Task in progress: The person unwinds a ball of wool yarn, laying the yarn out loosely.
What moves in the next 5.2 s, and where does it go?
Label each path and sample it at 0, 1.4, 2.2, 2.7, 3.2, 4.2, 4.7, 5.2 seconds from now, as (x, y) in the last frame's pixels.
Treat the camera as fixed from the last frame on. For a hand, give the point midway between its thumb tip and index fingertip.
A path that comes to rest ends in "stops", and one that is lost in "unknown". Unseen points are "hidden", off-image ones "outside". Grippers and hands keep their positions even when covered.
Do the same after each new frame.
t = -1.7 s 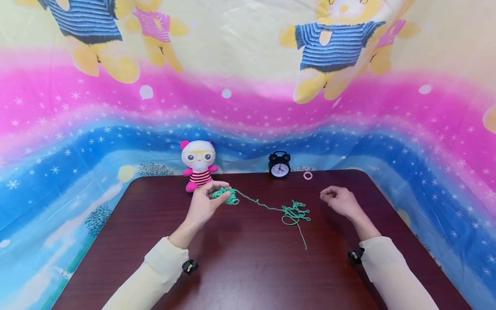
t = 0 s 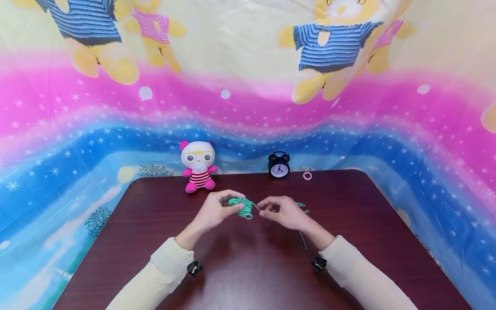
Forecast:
green ball of wool yarn: (242, 207) (241, 220) (239, 211) (235, 204) (232, 203) (236, 201) (238, 201) (241, 203)
left hand: (246, 203) (248, 219) (242, 210) (235, 203) (234, 203) (239, 200) (240, 201) (242, 202)
right hand: (261, 211) (290, 182) (304, 178) (318, 175) (330, 175) (319, 191) (286, 204) (269, 211)

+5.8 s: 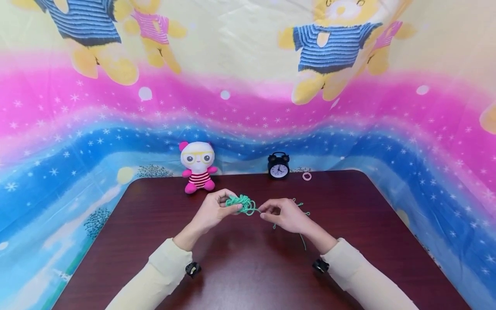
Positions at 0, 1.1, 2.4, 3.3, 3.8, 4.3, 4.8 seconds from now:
green ball of wool yarn: (242, 204) (237, 204) (234, 214) (236, 202) (236, 204) stops
left hand: (242, 205) (240, 205) (239, 212) (232, 201) (236, 198) (240, 202) (241, 205)
right hand: (262, 215) (286, 199) (310, 178) (326, 177) (324, 188) (315, 193) (289, 203)

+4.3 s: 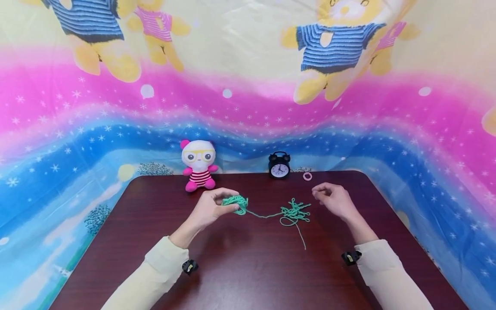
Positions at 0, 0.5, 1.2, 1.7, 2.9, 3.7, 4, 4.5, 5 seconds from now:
green ball of wool yarn: (236, 204) (237, 206) (240, 205) (242, 205) (236, 208) (236, 215) (235, 216) (233, 212) (233, 209)
left hand: (241, 201) (241, 204) (243, 203) (244, 202) (243, 204) (244, 214) (243, 217) (241, 209) (239, 209)
right hand: (316, 193) (290, 203) (271, 212) (261, 217) (279, 198) (295, 183) (301, 179) (310, 176) (320, 174)

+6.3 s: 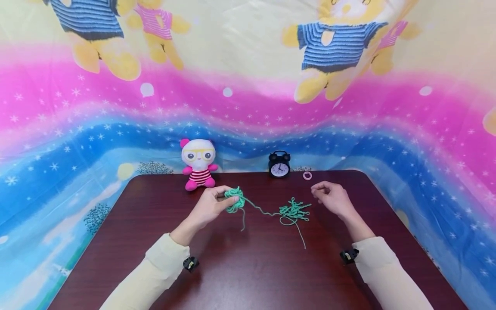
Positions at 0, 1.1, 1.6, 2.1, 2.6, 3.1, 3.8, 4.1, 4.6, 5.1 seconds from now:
green ball of wool yarn: (234, 200) (240, 203) (242, 206) (241, 207) (240, 210) (235, 207) (232, 201) (232, 200) stops
left hand: (241, 198) (247, 201) (248, 205) (248, 208) (247, 209) (243, 205) (239, 197) stops
right hand: (315, 191) (268, 209) (261, 213) (269, 204) (287, 187) (304, 179) (323, 177) (329, 177) (329, 185) (315, 195)

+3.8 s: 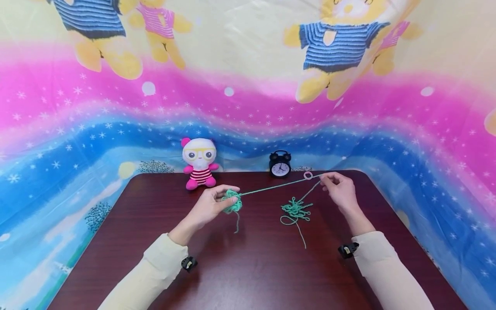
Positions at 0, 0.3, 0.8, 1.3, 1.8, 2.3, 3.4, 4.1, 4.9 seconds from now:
green ball of wool yarn: (233, 201) (233, 199) (234, 198) (237, 198) (239, 200) (241, 202) (238, 205) (235, 210) (233, 211)
left hand: (240, 197) (238, 198) (237, 193) (240, 194) (243, 196) (245, 198) (242, 203) (245, 206) (245, 209)
right hand: (324, 177) (330, 177) (330, 185) (316, 194) (284, 204) (268, 210) (269, 210) (287, 194) (306, 180)

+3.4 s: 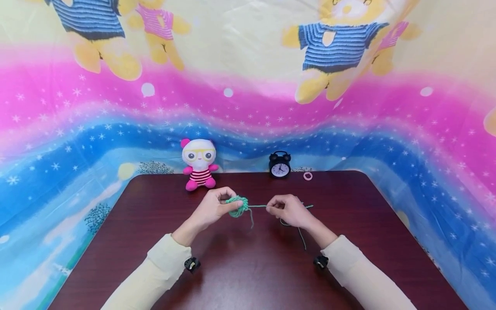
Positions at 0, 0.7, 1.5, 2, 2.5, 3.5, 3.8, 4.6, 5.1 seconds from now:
right hand: (269, 211) (287, 194) (306, 181) (319, 177) (332, 180) (303, 200) (287, 204) (264, 219) (259, 221)

